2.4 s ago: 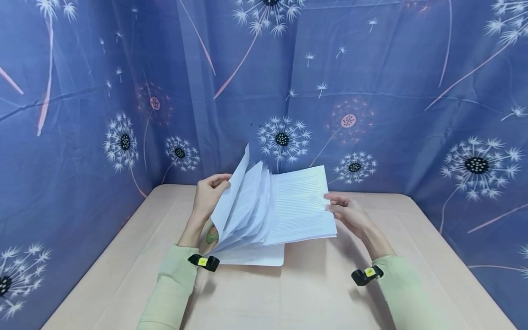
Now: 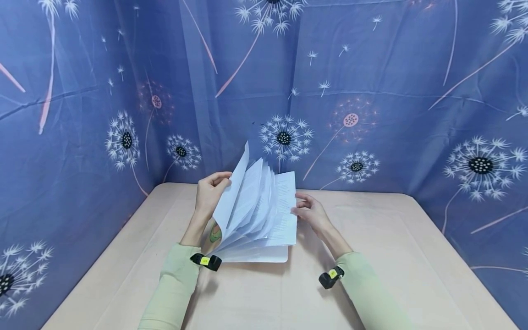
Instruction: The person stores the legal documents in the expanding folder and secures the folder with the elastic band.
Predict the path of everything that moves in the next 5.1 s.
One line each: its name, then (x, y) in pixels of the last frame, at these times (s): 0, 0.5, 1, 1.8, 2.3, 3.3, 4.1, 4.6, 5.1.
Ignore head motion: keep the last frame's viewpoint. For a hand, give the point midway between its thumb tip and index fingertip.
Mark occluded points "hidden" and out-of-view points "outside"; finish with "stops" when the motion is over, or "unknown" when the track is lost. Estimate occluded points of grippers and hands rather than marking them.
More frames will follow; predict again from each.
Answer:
stack of printed documents: (281, 210) (279, 212) (276, 223) (272, 233) hidden hidden hidden hidden hidden
left hand: (233, 176) (232, 177) (233, 176) (235, 177) (238, 178) (247, 183) (267, 197) (277, 209) (284, 224)
right hand: (296, 203) (292, 202) (287, 204) (282, 206) (283, 205) (288, 209) (306, 210) (310, 213) (309, 216)

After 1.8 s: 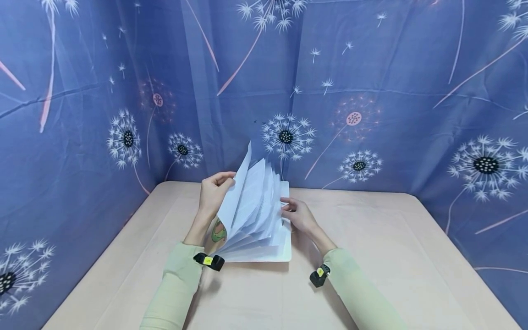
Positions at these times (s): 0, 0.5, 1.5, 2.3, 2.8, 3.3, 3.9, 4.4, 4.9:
left hand: (237, 176) (240, 178) (248, 182) (269, 196) (279, 208) (286, 223) (283, 237) (269, 229) (268, 235)
right hand: (283, 206) (284, 204) (290, 208) (308, 209) (312, 213) (311, 216) (311, 218) (310, 221) (303, 218)

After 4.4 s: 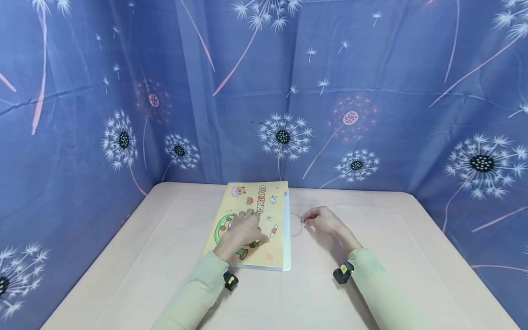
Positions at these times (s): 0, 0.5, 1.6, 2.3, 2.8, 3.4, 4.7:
right hand: (307, 221) (301, 218) (283, 215) (277, 219) (273, 222) stops

